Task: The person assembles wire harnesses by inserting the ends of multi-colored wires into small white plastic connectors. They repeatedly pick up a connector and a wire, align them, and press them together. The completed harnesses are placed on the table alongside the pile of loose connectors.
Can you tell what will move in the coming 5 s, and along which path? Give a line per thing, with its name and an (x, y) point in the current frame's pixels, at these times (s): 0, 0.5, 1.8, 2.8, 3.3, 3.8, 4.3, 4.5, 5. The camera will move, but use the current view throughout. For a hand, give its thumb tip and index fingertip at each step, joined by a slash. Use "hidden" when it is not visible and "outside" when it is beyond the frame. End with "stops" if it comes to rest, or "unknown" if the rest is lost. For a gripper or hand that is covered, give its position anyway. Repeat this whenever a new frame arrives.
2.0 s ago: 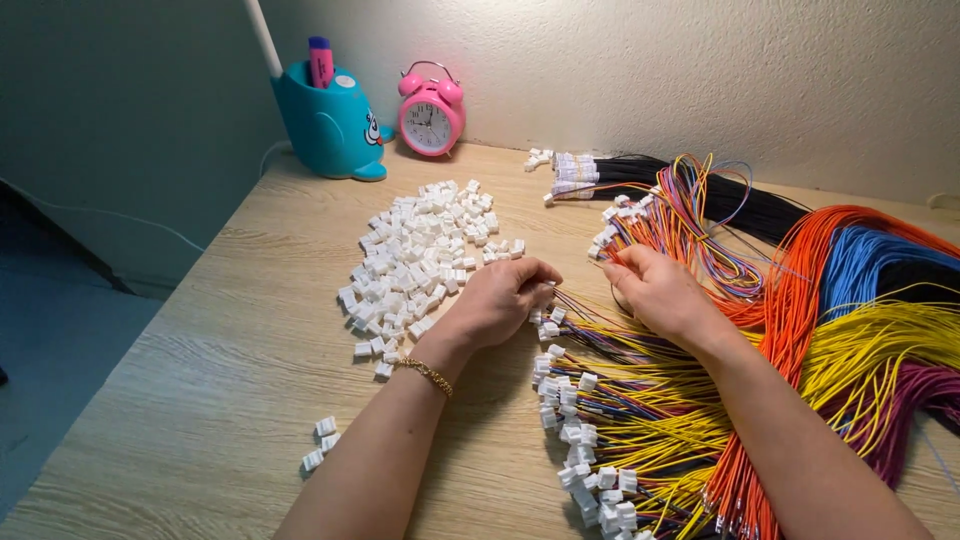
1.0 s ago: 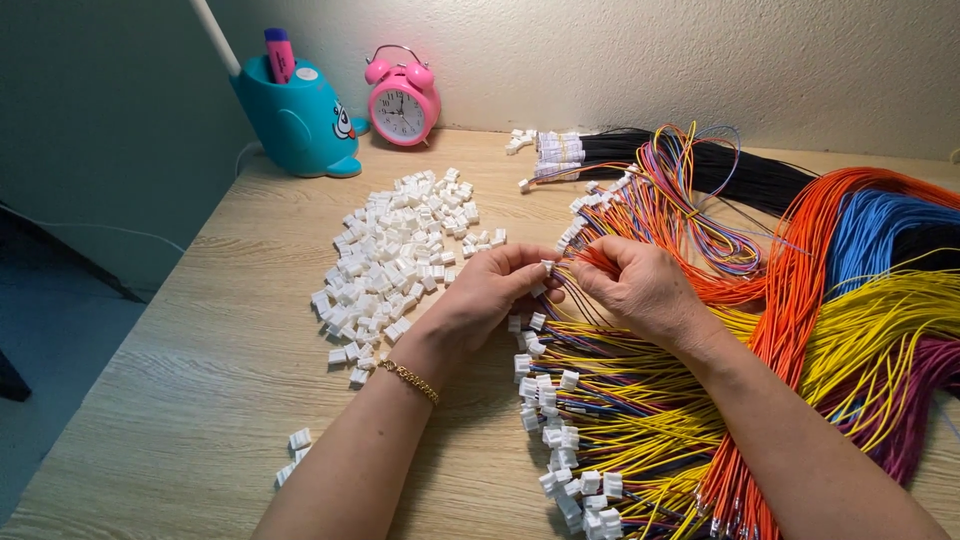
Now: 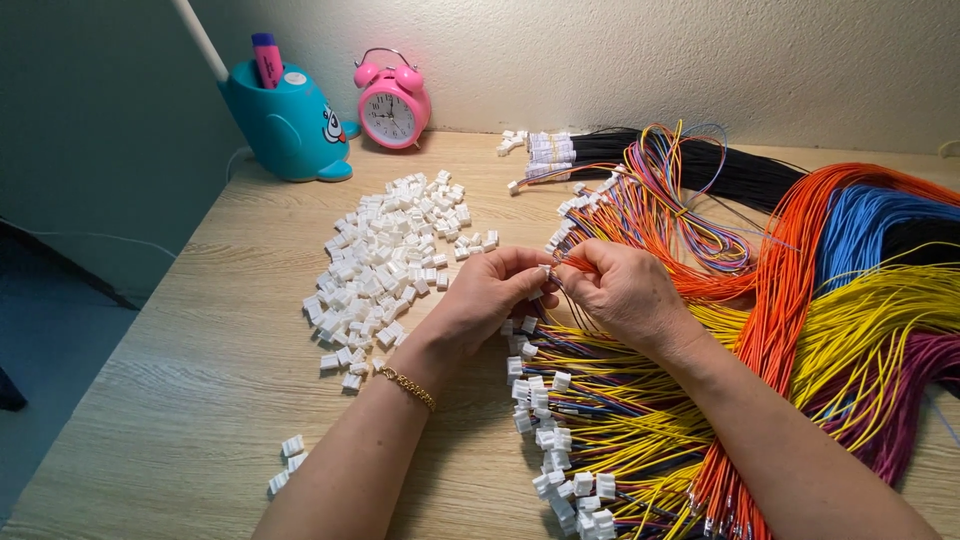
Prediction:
white connector with colored wires: hidden hidden (521, 295) (544, 280) (544, 280) (536, 278) (539, 276) stops
left hand: (548, 275)/(557, 263) (549, 277)/(560, 263) (525, 299)/(554, 264) (549, 277)/(550, 272) (552, 276)/(552, 273) (536, 276)/(543, 254) (535, 274)/(542, 254) (538, 273)/(542, 250) (544, 273)/(543, 254)

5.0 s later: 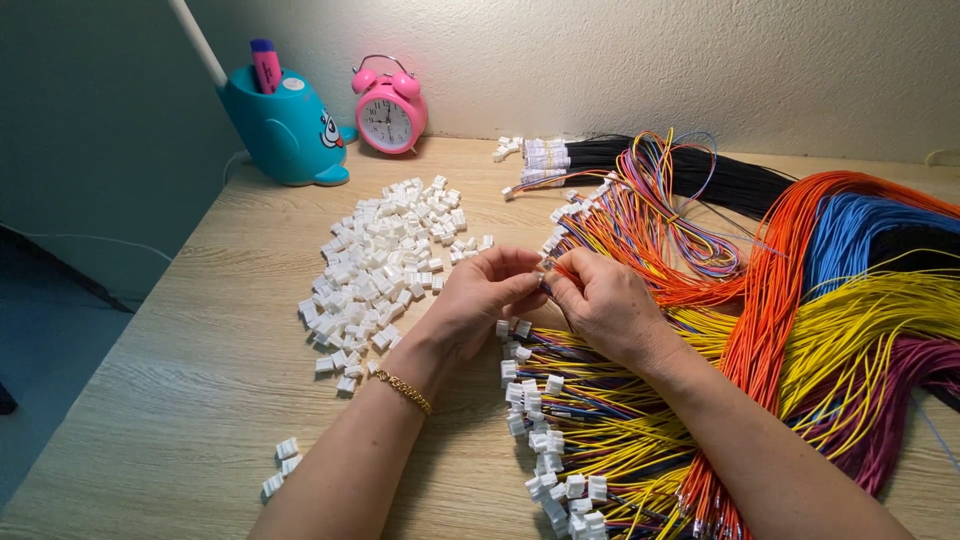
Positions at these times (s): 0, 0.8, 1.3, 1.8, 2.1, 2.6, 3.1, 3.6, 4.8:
white connector with colored wires: hidden (524, 317) (528, 315) (519, 302) (523, 297) (529, 283) (539, 279) (538, 276) (542, 270)
left hand: (538, 277)/(538, 258) (529, 292)/(535, 281) (535, 327)/(544, 318) (518, 312)/(522, 305) (523, 305)/(528, 295) (530, 298)/(539, 289) (542, 281)/(547, 276) (532, 273)/(549, 275) (541, 264)/(553, 268)

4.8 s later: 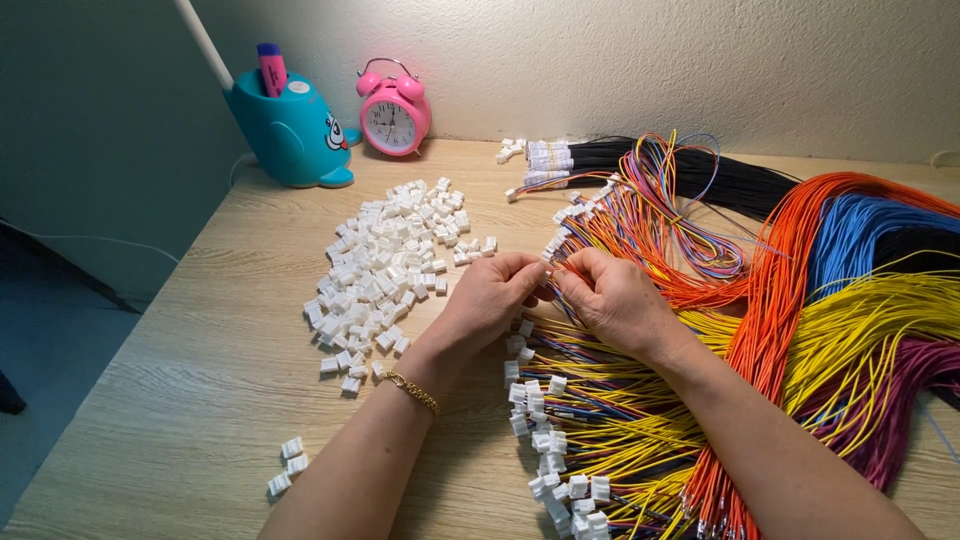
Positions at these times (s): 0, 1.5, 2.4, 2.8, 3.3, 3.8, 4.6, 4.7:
left hand: (545, 266)/(557, 270) (525, 262)/(546, 261) (531, 300)/(543, 255) (539, 295)/(542, 250) stops
right hand: (558, 273)/(558, 284) (559, 279)/(552, 277) (557, 295)/(558, 298) (559, 292)/(560, 297) (560, 289)/(560, 296) (560, 284)/(562, 292) stops

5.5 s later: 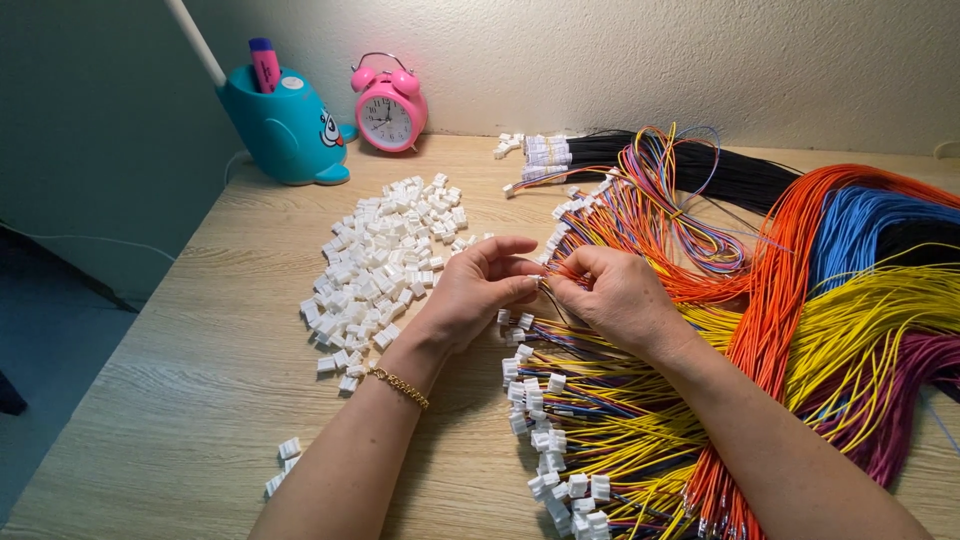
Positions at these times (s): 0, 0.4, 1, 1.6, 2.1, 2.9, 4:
white connector with colored wires: (537, 279) (541, 280) (546, 252) (536, 270) (536, 270) hidden hidden
white connector with colored wires: hidden hidden hidden hidden (507, 304) (530, 273) (540, 275)
left hand: (538, 284)/(535, 243) (543, 285)/(539, 245) (544, 276)/(540, 243) (529, 277)/(535, 248) (506, 307)/(515, 302) (531, 277)/(529, 247) (544, 281)/(540, 245)
right hand: (561, 283)/(556, 284) (557, 281)/(552, 284) (562, 244)/(553, 244) (556, 277)/(543, 279) (557, 278)/(545, 279) (552, 279)/(547, 281) (549, 272)/(548, 278)

